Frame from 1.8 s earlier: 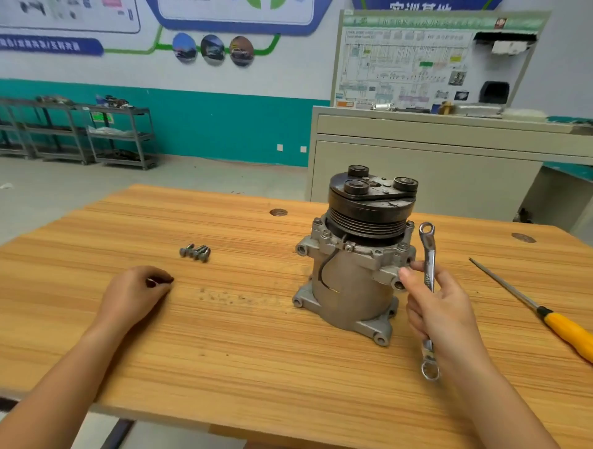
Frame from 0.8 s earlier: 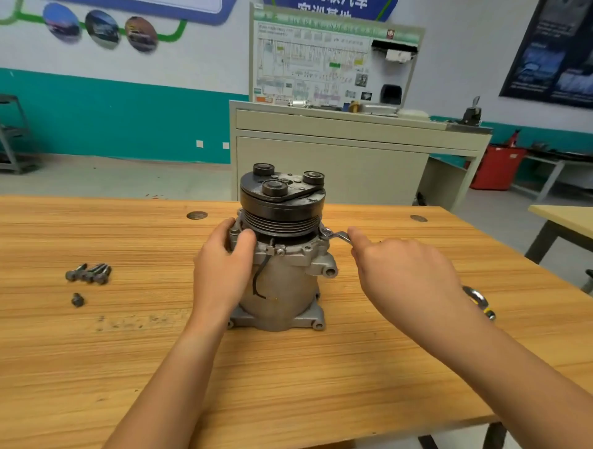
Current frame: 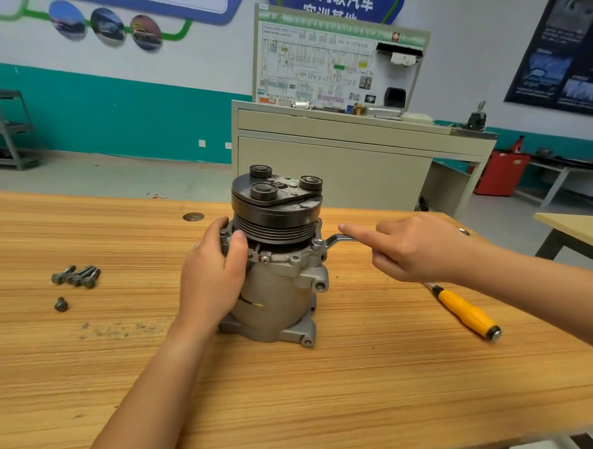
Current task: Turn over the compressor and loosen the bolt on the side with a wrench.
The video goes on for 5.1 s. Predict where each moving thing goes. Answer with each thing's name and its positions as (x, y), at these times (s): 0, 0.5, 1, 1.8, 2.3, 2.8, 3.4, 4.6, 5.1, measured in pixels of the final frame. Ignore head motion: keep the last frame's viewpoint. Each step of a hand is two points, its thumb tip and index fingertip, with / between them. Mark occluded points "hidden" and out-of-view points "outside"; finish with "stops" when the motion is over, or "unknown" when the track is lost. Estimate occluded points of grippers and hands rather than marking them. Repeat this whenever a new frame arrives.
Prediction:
silver offset ring wrench: (339, 238) (346, 179) (330, 251) (330, 236) (338, 249) (321, 251) (308, 266) (332, 245) (314, 254)
left hand: (237, 231)/(227, 210) (224, 222)/(239, 212) stops
right hand: (371, 247)/(348, 228) (360, 208)/(353, 178) (378, 268)/(333, 212) (372, 244)/(347, 228) (361, 264)/(340, 231) (367, 269)/(329, 227) (345, 275)/(319, 223) (357, 266)/(329, 218) (351, 278)/(325, 218)

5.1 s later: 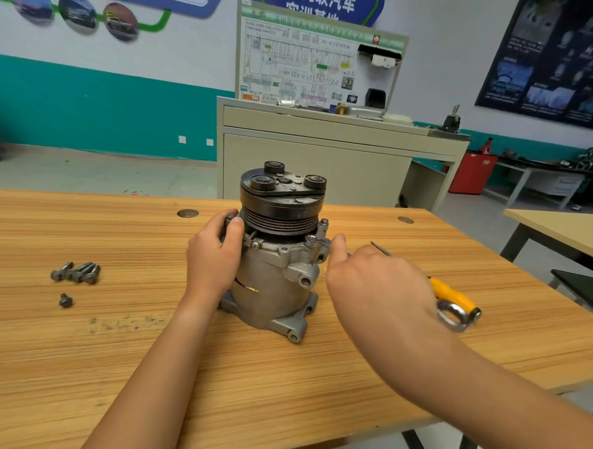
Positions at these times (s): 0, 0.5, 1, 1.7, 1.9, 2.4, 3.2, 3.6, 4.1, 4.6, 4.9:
silver offset ring wrench: (324, 243) (336, 234) (368, 177) (320, 241) (329, 242) (331, 239) (337, 220) (336, 238) (335, 238) (337, 204) (351, 240)
right hand: (360, 264)/(334, 210) (379, 241)/(345, 209) (369, 210)/(368, 179) (357, 255)/(325, 206) (367, 262)/(341, 211) (356, 248)/(325, 211) (374, 244)/(349, 202) (383, 255)/(344, 206) (366, 243)/(334, 206) (352, 219)/(343, 197) (375, 251)/(349, 211)

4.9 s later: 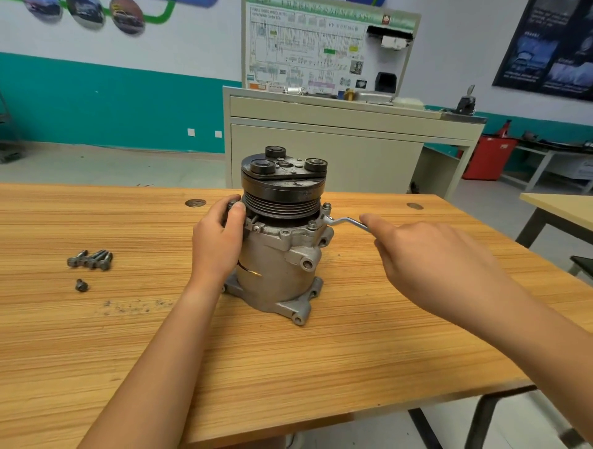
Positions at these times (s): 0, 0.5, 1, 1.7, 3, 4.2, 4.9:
silver offset ring wrench: (352, 222) (325, 225) (338, 211) (345, 222) (324, 223) (323, 227) (333, 217)
right hand: (377, 232)/(350, 193) (355, 252)/(334, 199) (378, 209)/(340, 188) (370, 239)/(341, 195) (376, 249)/(316, 205) (366, 242)/(324, 193) (385, 225)/(359, 204)

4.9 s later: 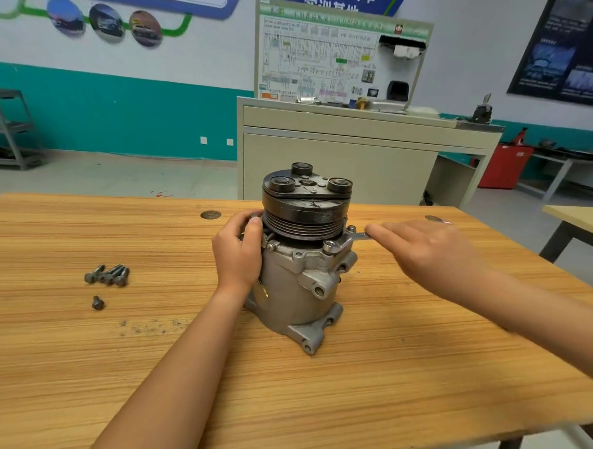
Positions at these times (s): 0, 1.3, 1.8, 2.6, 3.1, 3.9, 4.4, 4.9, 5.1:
silver offset ring wrench: (357, 236) (341, 250) (356, 241) (369, 250) (352, 253) (377, 241) (353, 247) (348, 249) (342, 251)
right hand: (413, 247)/(385, 224) (387, 282)/(344, 227) (421, 266)/(382, 226) (407, 265)/(370, 214) (423, 259)/(380, 242) (410, 266)/(377, 210) (410, 263)/(351, 204) (396, 278)/(348, 226) (401, 276)/(346, 240)

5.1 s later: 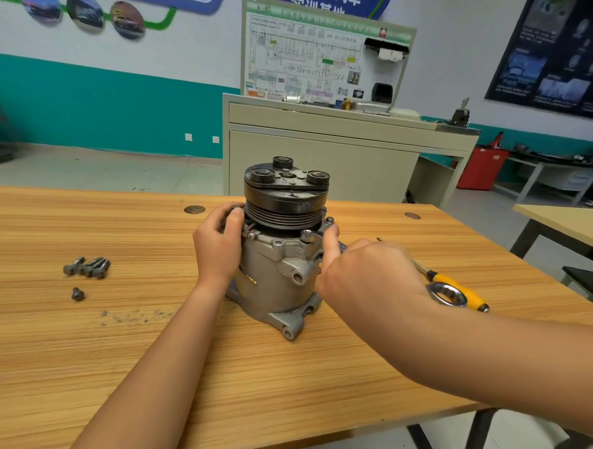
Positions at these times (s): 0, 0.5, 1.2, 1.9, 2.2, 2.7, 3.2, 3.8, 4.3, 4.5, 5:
silver offset ring wrench: (319, 237) (331, 219) (348, 222) (327, 235) (323, 234) (329, 230) (338, 194) (334, 239) (327, 237) (331, 229) (350, 192)
right hand: (370, 258)/(324, 228) (373, 217)/(340, 197) (364, 239)/(349, 208) (378, 247)/(336, 198) (371, 235)/(319, 197) (364, 224)/(317, 195) (355, 216)/(345, 191) (376, 260)/(339, 205) (368, 262)/(324, 209) (384, 234)/(323, 197) (363, 208)/(356, 173)

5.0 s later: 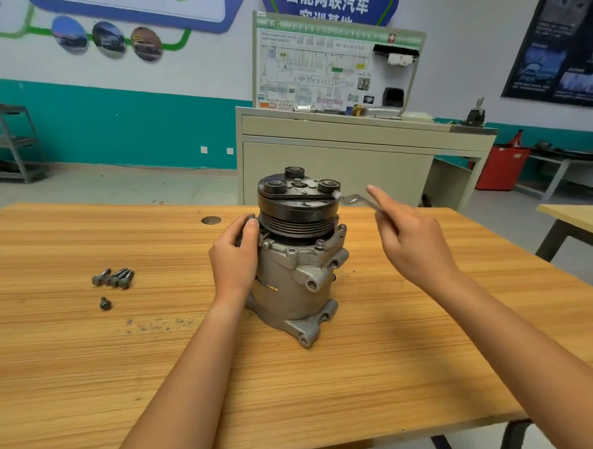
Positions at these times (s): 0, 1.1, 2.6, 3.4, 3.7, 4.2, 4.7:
silver offset ring wrench: (361, 200) (332, 244) (337, 248) (352, 208) (362, 235) (339, 247) (341, 225)
right hand: (376, 215)/(367, 181) (362, 261)/(327, 212) (380, 259)/(347, 226) (372, 215)/(365, 203) (382, 247)/(361, 210) (373, 269)/(347, 224) (372, 217)/(339, 203)

